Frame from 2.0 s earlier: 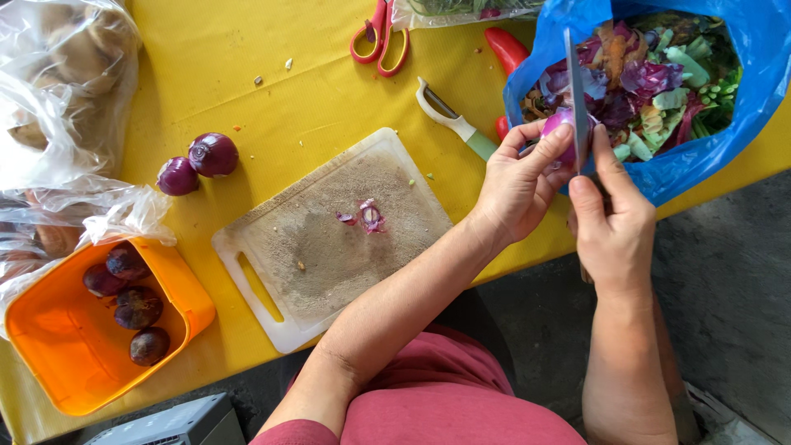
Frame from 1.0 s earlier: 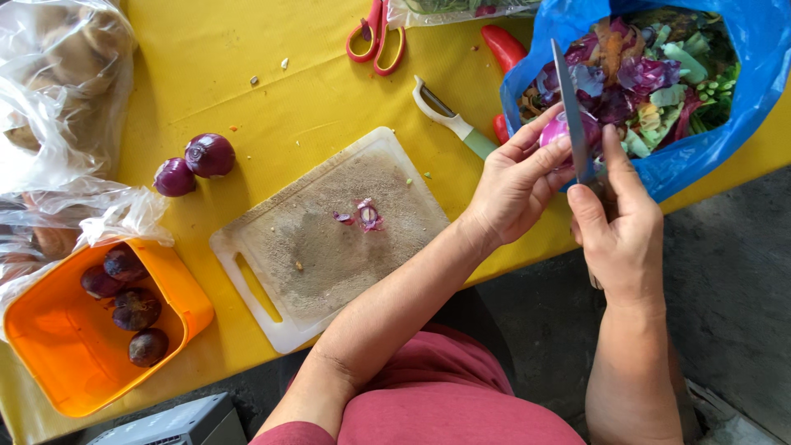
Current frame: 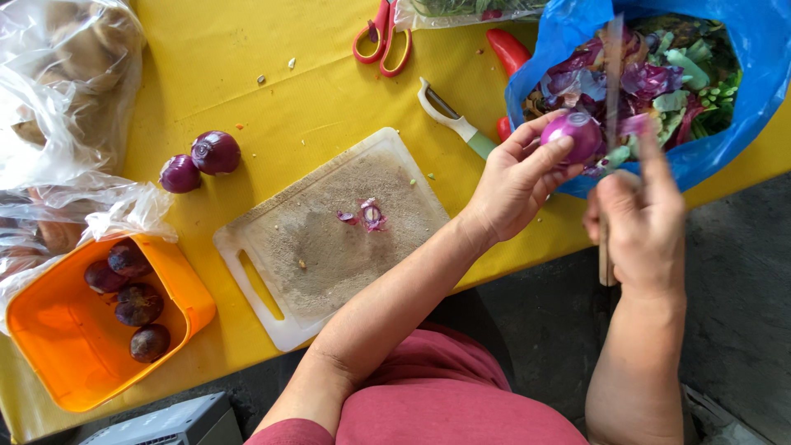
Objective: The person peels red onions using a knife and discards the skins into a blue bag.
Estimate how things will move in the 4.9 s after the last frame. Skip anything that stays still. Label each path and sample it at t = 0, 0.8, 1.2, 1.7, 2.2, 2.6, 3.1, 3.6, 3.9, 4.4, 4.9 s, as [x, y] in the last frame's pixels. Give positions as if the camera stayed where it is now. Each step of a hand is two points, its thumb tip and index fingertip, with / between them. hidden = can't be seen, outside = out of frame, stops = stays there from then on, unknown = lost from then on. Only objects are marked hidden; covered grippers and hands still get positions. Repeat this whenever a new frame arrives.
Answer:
wooden-handled knife: [611, 151] [650, 146] [620, 146] [635, 146] [593, 158] [605, 153] [591, 158] [590, 159] [629, 143] [637, 139] [598, 161]
left hand: [556, 142]/[563, 116] [551, 141]/[565, 123] [560, 140]/[570, 112] [564, 146]/[571, 116] [557, 142]/[561, 112] [556, 144]/[561, 114] [566, 149]/[561, 112] [574, 153]/[559, 120] [558, 147]/[555, 115] [555, 140]/[556, 125] [576, 147]/[559, 122]
right hand: [608, 176]/[650, 118] [641, 158]/[647, 119] [618, 173]/[642, 125] [625, 165]/[631, 123] [592, 180]/[617, 125] [593, 178]/[605, 130] [584, 183]/[599, 134] [582, 185]/[605, 132] [618, 164]/[622, 125] [631, 151]/[630, 153] [590, 182]/[618, 126]

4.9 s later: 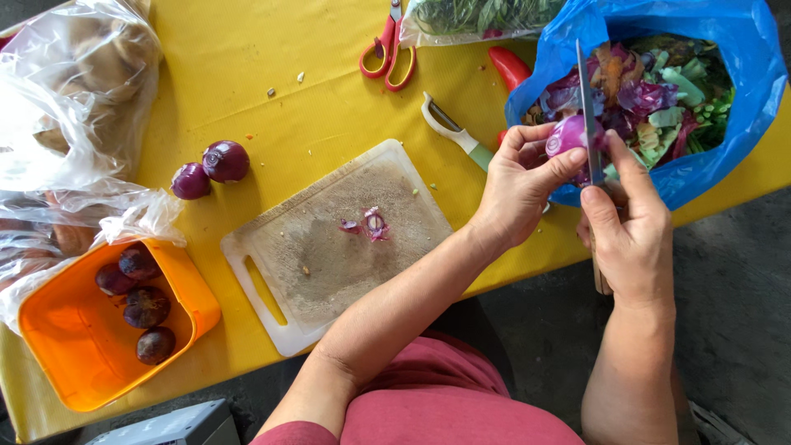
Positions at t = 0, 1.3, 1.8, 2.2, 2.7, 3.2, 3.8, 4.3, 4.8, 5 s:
wooden-handled knife: [595, 167] [599, 169] [656, 157] [667, 153] [632, 183] [660, 204] [722, 219] [698, 222] [661, 222] [588, 226]
red onion: [573, 141] [577, 139] [582, 134] [554, 136] [243, 213] [249, 207] stops
left hand: [573, 154]/[557, 130] [588, 153]/[560, 126] [554, 136]/[581, 131] [518, 132]/[567, 137] [267, 215]/[218, 202] [387, 228]/[380, 211] [647, 105]/[667, 37] [680, 104]/[707, 66] [621, 115]/[634, 64] [478, 202]/[465, 146]
right hand: [586, 187]/[614, 134] [597, 183]/[610, 138] [653, 164]/[644, 134] [665, 168]/[666, 167] [643, 184]/[629, 171] [662, 212]/[667, 187] [719, 227]/[733, 185] [701, 222]/[714, 180] [685, 190]/[649, 220] [608, 189]/[585, 199]

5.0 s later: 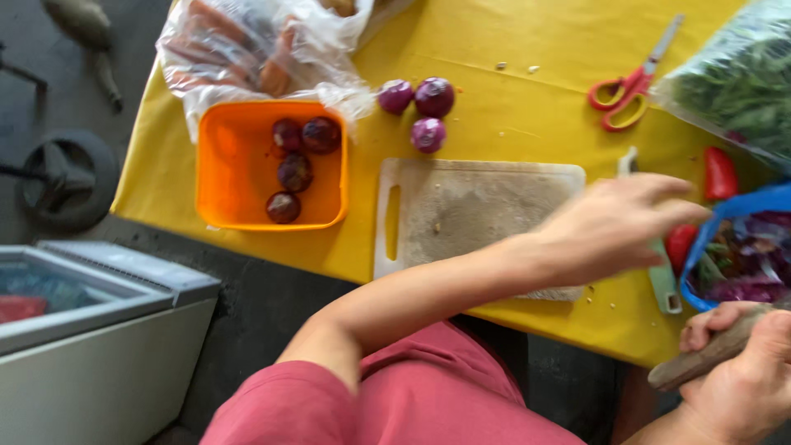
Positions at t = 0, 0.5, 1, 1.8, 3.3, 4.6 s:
wooden-handled knife: [729, 342] [572, 228] [540, 253] [509, 262] [547, 220] [513, 232]
red onion: [320, 135] [324, 154] [492, 196] [489, 202] [476, 194] [500, 212]
left hand: [648, 260]/[691, 210] [327, 167]/[312, 131] [486, 209]/[496, 172] [488, 216]/[488, 186] [488, 212]/[479, 172] [502, 236]/[497, 194]
right hand: [781, 325]/[741, 320] [564, 246]/[586, 211] [535, 275]/[560, 232] [502, 279]/[525, 239] [544, 225]/[557, 198] [511, 244]/[523, 213]

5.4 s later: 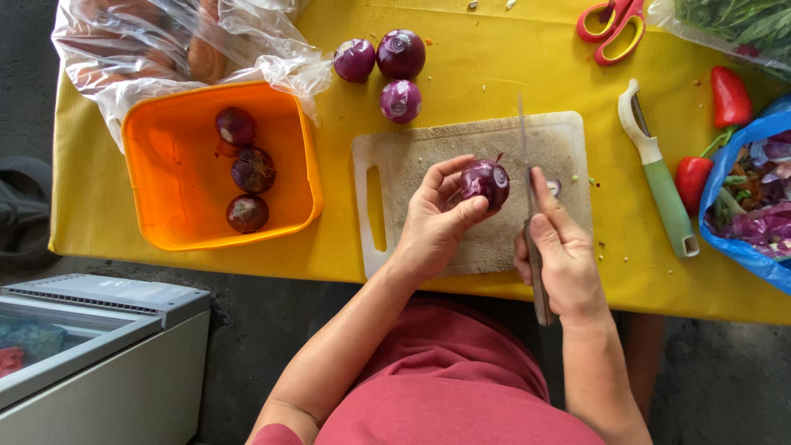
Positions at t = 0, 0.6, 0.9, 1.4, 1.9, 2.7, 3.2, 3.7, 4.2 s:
wooden-handled knife: [531, 208] [500, 223] [501, 204] [543, 207] [497, 233] [516, 198] [515, 208] [495, 213] [524, 203]
left hand: [483, 199]/[473, 155] [493, 209]/[471, 158] [494, 203]/[467, 158] [467, 186]/[468, 155] [461, 182]/[486, 160] [470, 188]/[470, 157] [473, 194]/[466, 153] [475, 198]/[460, 155] [462, 187]/[461, 151]
right hand: [536, 215]/[541, 170] [501, 235]/[512, 182] [501, 224]/[507, 179] [542, 203]/[540, 165] [499, 254]/[518, 189] [515, 210]/[519, 171] [507, 221]/[520, 177] [492, 238]/[504, 186] [522, 203]/[514, 171]

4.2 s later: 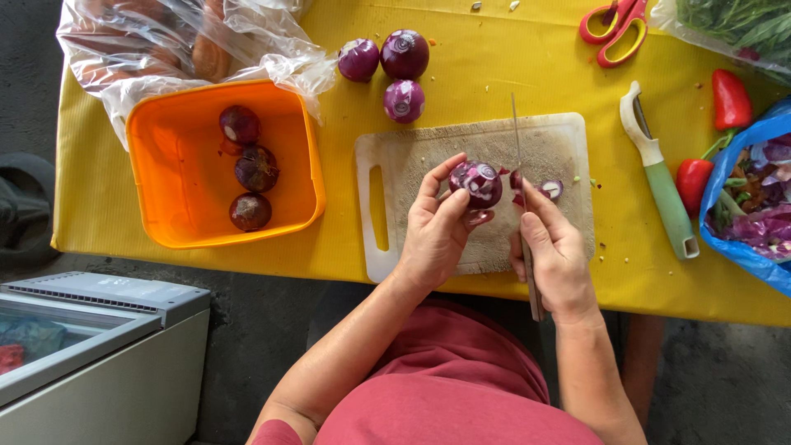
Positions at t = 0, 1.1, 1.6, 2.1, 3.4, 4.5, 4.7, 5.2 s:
wooden-handled knife: [524, 206] [495, 210] [519, 207] [491, 219] [520, 201] [497, 210] [521, 203] [506, 213]
left hand: [462, 190]/[460, 153] [471, 204]/[452, 168] [457, 186]/[458, 161] [480, 204]/[466, 160] [484, 205]/[464, 166] [481, 200]/[448, 173] [472, 194]/[454, 173] [466, 191]/[470, 167]
right hand: [522, 206]/[514, 174] [498, 224]/[496, 189] [518, 207]/[512, 185] [492, 246]/[513, 185] [520, 219]/[525, 177] [494, 231]/[501, 186] [523, 219]/[520, 180] [513, 232]/[521, 176]

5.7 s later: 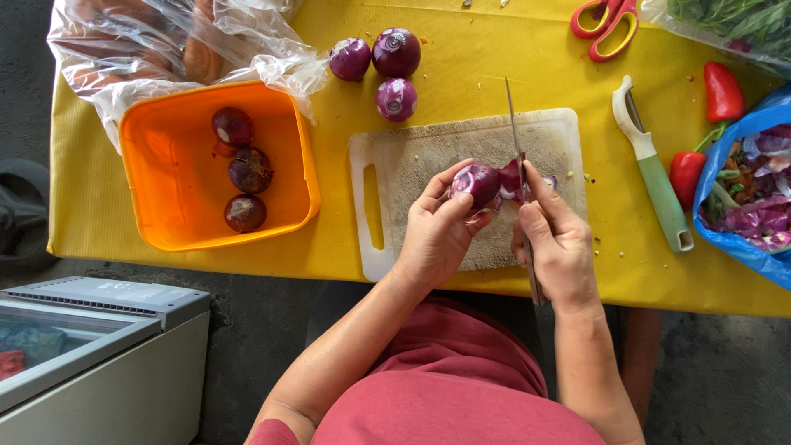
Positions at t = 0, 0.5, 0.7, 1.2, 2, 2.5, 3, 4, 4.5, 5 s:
wooden-handled knife: [524, 192] [528, 193] [523, 199] [512, 213] [510, 213] [513, 215] [490, 231] [610, 213] [655, 240] outside
red onion: [476, 184] [475, 179] [473, 183] [472, 187] [474, 188] [471, 183] [479, 193] [371, 92] stops
bunch of onion skin scraps: [525, 184] [525, 184] [525, 184] [525, 184] [525, 184] [525, 184] [525, 184] [525, 184] [549, 177] hidden
left hand: [466, 194]/[469, 162] [454, 184]/[464, 167] [454, 186]/[467, 164] [463, 193]/[467, 154] [465, 194]/[466, 166] [436, 173]/[486, 179] [440, 179]/[490, 186] [499, 198]/[466, 152] [549, 172]/[548, 169] outside
right hand: [518, 204]/[520, 163] [527, 204]/[530, 168] [522, 208]/[520, 177] [511, 235]/[538, 176] [510, 230]/[512, 186] [514, 235]/[528, 181] [479, 245]/[512, 178] [608, 225]/[625, 184] [653, 258]/[669, 221] [780, 345]/outside

